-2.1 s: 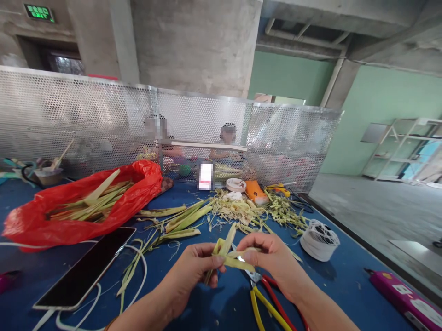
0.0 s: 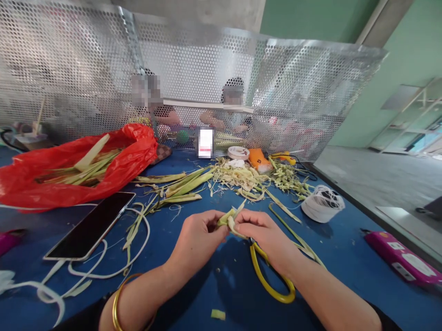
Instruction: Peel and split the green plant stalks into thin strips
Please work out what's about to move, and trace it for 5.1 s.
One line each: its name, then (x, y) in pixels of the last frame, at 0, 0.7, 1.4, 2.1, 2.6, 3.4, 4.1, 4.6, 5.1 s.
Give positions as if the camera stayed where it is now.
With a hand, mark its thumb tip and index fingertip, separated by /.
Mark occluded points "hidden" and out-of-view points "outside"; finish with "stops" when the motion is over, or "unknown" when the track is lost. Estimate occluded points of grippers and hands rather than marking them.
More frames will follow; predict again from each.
pale green woven leaf strips: (230, 220) (233, 224) (249, 255) (246, 261) (245, 254) (218, 214) (220, 211) (219, 208) (217, 207)
left hand: (229, 227)/(233, 221) (231, 233)/(237, 239) (251, 271)/(251, 277) (252, 273)/(255, 274) (249, 248)/(249, 258) (224, 209)/(228, 211) (228, 208)/(228, 213) (227, 210)/(225, 208) (225, 210)/(223, 205)
right hand: (234, 227)/(240, 235) (234, 220)/(232, 213) (242, 203)/(244, 216) (236, 211)/(236, 225) (237, 213)/(229, 221) (243, 202)/(240, 206) (215, 232)/(212, 247) (213, 244)/(214, 263) (241, 217)/(242, 217)

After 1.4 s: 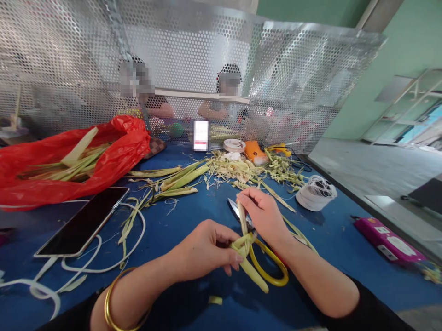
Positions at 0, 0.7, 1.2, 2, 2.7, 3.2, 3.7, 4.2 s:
pale green woven leaf strips: (244, 245) (241, 250) (240, 244) (213, 206) (215, 203) (214, 200) (212, 199) (215, 204)
left hand: (246, 259)/(246, 265) (246, 261)/(249, 261) (243, 237)/(244, 247) (218, 201)/(223, 203) (223, 200)/(223, 205) (222, 202)/(220, 200) (220, 202)/(218, 197) (225, 205)/(221, 208)
right hand: (237, 194)/(239, 207) (231, 203)/(231, 216) (231, 204)/(224, 212) (238, 194)/(236, 198) (210, 223)/(207, 238) (209, 235)/(209, 254) (235, 209)/(237, 208) (227, 215)/(235, 230)

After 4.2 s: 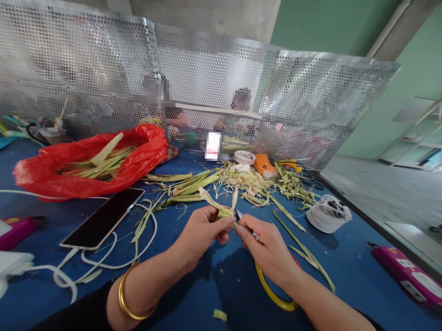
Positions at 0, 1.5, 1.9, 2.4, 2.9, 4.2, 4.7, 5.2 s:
pale green woven leaf strips: (227, 212) (235, 232) (236, 245) (243, 256) (231, 221) (246, 258) (222, 211) (224, 216)
left hand: (237, 215)/(232, 218) (242, 217)/(235, 237) (250, 233)/(246, 252) (258, 256)/(245, 274) (233, 207)/(232, 228) (257, 263)/(238, 276) (222, 195)/(228, 210) (232, 211)/(231, 216)
right hand: (237, 225)/(245, 241) (238, 218)/(239, 225) (245, 211)/(241, 208) (236, 221)/(239, 226) (239, 216)/(236, 215) (237, 230)/(245, 243) (258, 200)/(244, 208) (240, 226)/(242, 239)

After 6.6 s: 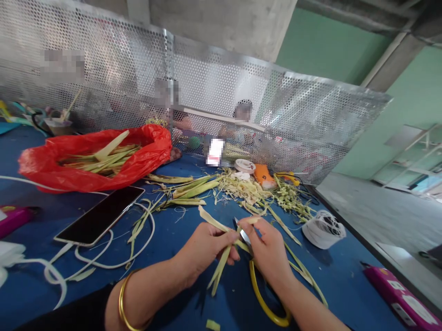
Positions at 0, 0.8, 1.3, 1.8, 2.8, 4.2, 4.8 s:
pale green woven leaf strips: (232, 236) (232, 221) (228, 220) (227, 215) (228, 224) (232, 236) (234, 235)
left hand: (242, 233)/(242, 246) (240, 227)/(236, 220) (233, 225)/(230, 218) (227, 222)/(232, 218) (233, 215)/(235, 225) (242, 233)/(237, 239) (240, 235)/(238, 241)
right hand: (244, 223)/(240, 227) (226, 238)/(227, 255) (225, 244)/(224, 263) (247, 231)/(246, 241) (235, 237)/(235, 250) (235, 225)/(236, 233) (240, 222)/(239, 227)

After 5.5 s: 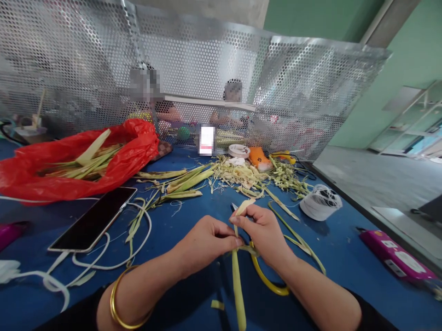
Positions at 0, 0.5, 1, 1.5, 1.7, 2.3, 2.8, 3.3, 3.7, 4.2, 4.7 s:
pale green woven leaf strips: (236, 246) (223, 204) (225, 209) (220, 207) (221, 208) (221, 207) (226, 219) (221, 213) (219, 206) (226, 222) (227, 225)
left hand: (247, 241)/(232, 257) (229, 209)/(226, 197) (229, 214)/(225, 203) (227, 210)/(224, 202) (230, 212)/(230, 208) (224, 205)/(225, 203) (235, 215)/(233, 221) (227, 207)/(227, 215) (221, 201)/(222, 209) (237, 220)/(235, 222) (238, 221)/(237, 222)
right hand: (230, 217)/(232, 223) (238, 220)/(235, 226) (223, 229)/(224, 241) (231, 221)/(231, 228) (231, 223)/(234, 239) (226, 224)/(233, 241) (231, 212)/(233, 216) (240, 197)/(231, 202) (226, 218)/(227, 220) (243, 211)/(235, 220) (238, 206)/(235, 208)

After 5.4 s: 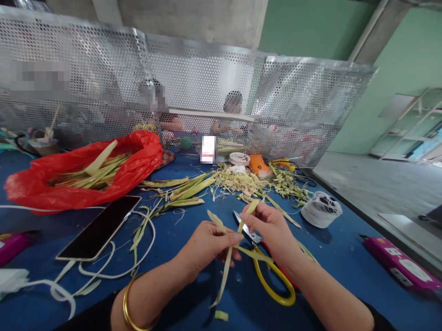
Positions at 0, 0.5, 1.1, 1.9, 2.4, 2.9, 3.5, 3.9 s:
pale green woven leaf strips: (233, 240) (226, 230) (224, 223) (231, 232) (233, 234) (230, 227) (225, 221) (223, 221)
left hand: (246, 236)/(243, 244) (234, 218)/(231, 238) (231, 219)/(237, 224) (242, 233)/(243, 237) (240, 239)/(243, 247) (238, 229)/(241, 227) (233, 219)/(234, 217) (234, 220)/(232, 214)
right hand: (240, 214)/(243, 218) (233, 236)/(231, 237) (228, 236)/(223, 237) (234, 224)/(230, 229) (232, 230)/(225, 222) (237, 230)/(231, 232) (238, 230)/(228, 231) (233, 237)/(222, 238)

